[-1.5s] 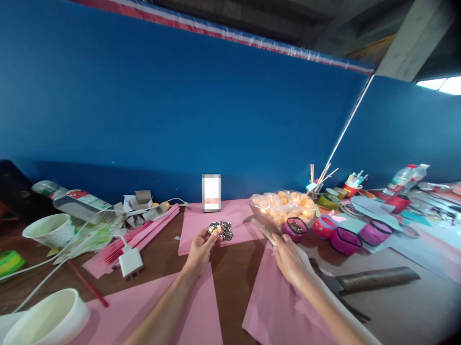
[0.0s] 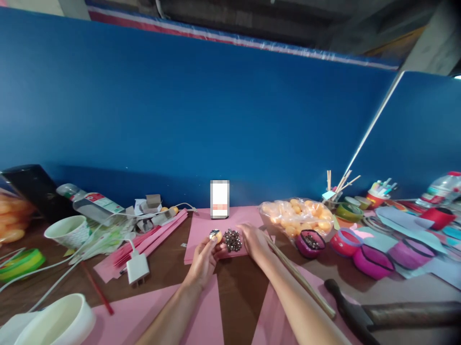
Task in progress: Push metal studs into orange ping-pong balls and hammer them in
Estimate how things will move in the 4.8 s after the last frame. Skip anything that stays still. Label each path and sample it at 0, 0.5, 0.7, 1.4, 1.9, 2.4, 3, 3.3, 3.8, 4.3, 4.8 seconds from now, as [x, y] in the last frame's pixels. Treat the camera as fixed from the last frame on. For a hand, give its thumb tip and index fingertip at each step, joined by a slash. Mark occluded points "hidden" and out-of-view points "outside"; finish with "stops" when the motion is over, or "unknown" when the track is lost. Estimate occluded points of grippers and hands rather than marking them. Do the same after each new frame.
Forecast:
right hand: [243, 233]/[236, 228] [241, 232]/[240, 235] [241, 231]/[239, 233] [234, 233]/[232, 233] [232, 237]/[231, 237] [231, 236]/[231, 238] [230, 237]/[230, 239] stops

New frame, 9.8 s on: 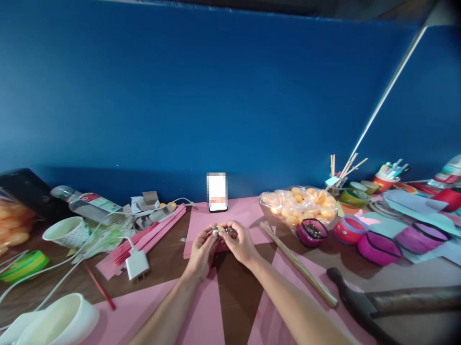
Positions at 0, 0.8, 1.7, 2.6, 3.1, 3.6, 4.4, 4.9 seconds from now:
small hammer with light wooden handle: [294, 259] [294, 259] [294, 259] [259, 243] [247, 253] [246, 256] [248, 254] [245, 258]
right hand: [222, 231]/[221, 227] [221, 231]/[220, 226] [227, 219]/[224, 214] [265, 244]/[255, 229] [251, 251]/[239, 242] [250, 252]/[238, 245] [251, 251]/[240, 242] [249, 255]/[238, 249]

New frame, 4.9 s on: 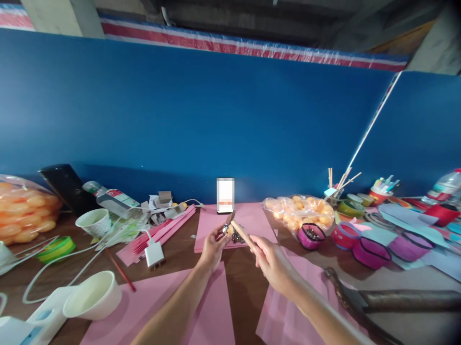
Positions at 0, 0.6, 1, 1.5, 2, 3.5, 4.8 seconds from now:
orange ping-pong ball with metal studs: [228, 230] [227, 230] [228, 230] [228, 230] [227, 231] [227, 230] [215, 226]
small hammer with light wooden handle: [254, 246] [255, 244] [255, 245] [255, 247] [257, 245] [266, 238] [273, 241]
left hand: [230, 234]/[227, 223] [231, 234]/[226, 222] [229, 233]/[227, 222] [230, 234]/[227, 223] [230, 234]/[226, 222] [230, 233]/[224, 223] [217, 225]/[219, 226]
right hand: [256, 246]/[246, 242] [258, 244]/[248, 241] [259, 245]/[249, 241] [258, 248]/[248, 241] [258, 244]/[249, 240] [267, 237]/[260, 231] [274, 239]/[269, 232]

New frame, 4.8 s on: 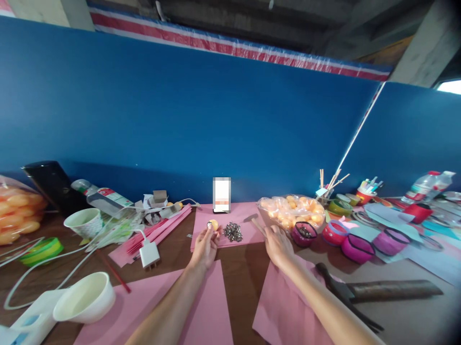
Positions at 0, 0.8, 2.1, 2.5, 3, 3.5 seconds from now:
right hand: [269, 237]/[264, 231] [240, 234]/[240, 228] [235, 238]/[229, 241] [222, 233]/[221, 236] [231, 222]/[228, 224] [233, 234]/[237, 225]

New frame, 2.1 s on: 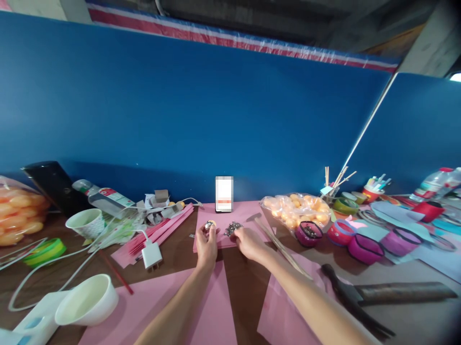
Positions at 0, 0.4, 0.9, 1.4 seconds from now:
right hand: [238, 238]/[232, 241] [224, 233]/[223, 236] [234, 221]/[231, 223] [236, 234]/[240, 225]

